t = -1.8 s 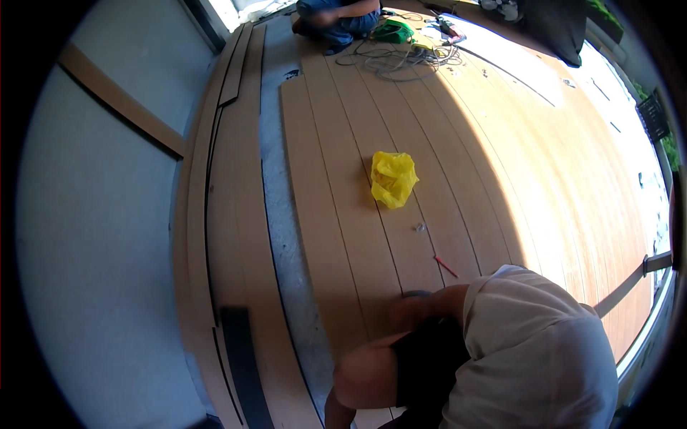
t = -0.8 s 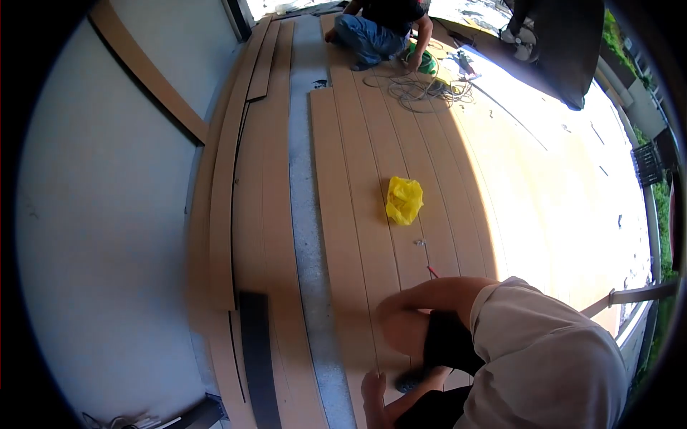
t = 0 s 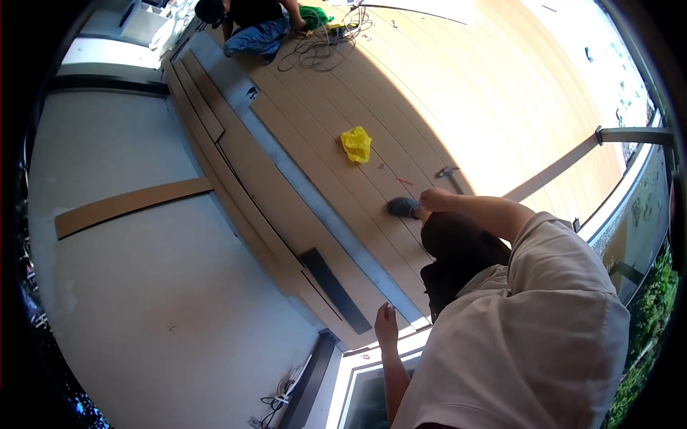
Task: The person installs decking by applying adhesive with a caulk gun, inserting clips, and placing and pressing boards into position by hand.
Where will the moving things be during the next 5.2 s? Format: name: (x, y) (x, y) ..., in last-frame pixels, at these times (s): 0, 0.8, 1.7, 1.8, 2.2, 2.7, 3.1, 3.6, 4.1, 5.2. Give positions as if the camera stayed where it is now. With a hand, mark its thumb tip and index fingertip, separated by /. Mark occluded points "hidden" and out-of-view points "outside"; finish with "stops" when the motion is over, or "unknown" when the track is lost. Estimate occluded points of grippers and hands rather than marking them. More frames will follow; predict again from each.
left hand: (392, 308)/(388, 304) (454, 325)/(447, 319) (557, 190)/(548, 186) (556, 189)/(548, 187) (531, 158)/(528, 164) (567, 26)/(562, 27) (576, 82)/(578, 87) (613, 81)/(608, 83) (620, 118)/(615, 121) (622, 175)/(622, 176)
right hand: (425, 205)/(426, 206) (538, 259)/(537, 263) (606, 184)/(603, 185) (612, 173)/(608, 173) (603, 181)/(601, 183) (625, 122)/(621, 123) (622, 108)/(621, 111) (612, 50)/(609, 52) (619, 65)/(618, 67) (621, 89)/(620, 91)

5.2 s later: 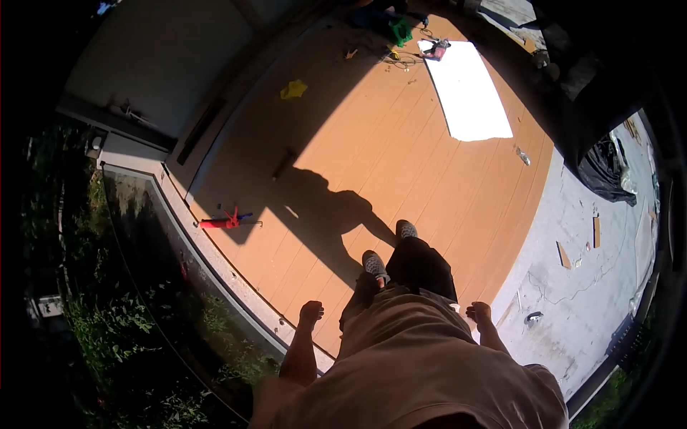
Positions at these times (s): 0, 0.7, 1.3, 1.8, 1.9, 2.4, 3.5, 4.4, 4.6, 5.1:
left hand: (321, 302)/(322, 305) (327, 278)/(328, 277) (225, 142)/(217, 146) (268, 212)/(269, 216) (257, 216)/(260, 220) (193, 147)/(195, 149) (111, 29)/(118, 21) unknown
right hand: (472, 301)/(469, 302) (463, 196)/(463, 200) (399, 151)/(400, 154) (392, 215)/(392, 220) (376, 196)/(378, 202) (288, 47)/(287, 50) (231, 115)/(235, 120) unknown

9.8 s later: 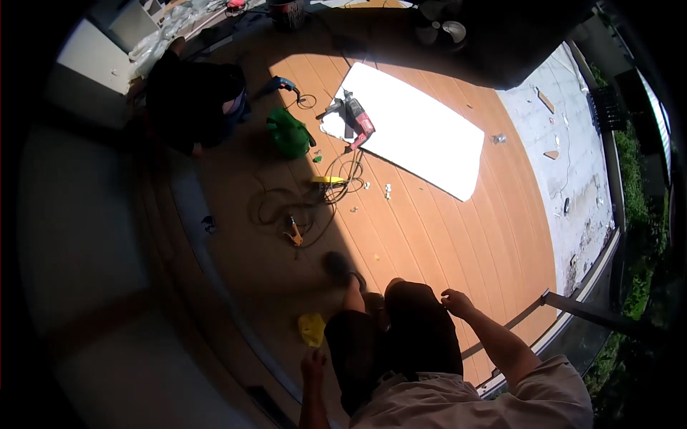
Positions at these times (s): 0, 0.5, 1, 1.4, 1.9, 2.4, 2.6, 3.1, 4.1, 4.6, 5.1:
left hand: (320, 352)/(322, 353) (342, 257)/(340, 258) (356, 210)/(356, 209) (350, 200)/(350, 198) (329, 166)/(326, 166) (320, 150)/(318, 151) (325, 186)/(322, 187) (320, 266)/(317, 266) (371, 335)/(370, 336) (308, 357)/(310, 357) (333, 255)/(323, 254)
right hand: (442, 297)/(443, 294) (388, 198)/(395, 192) (384, 191)/(387, 188) (365, 185)/(368, 180) (381, 194)/(383, 189) (388, 196)/(389, 195) (383, 202)/(383, 201) (333, 227)/(331, 228) (405, 233)/(404, 230) (404, 229)/(411, 230) (457, 132)/(454, 137)

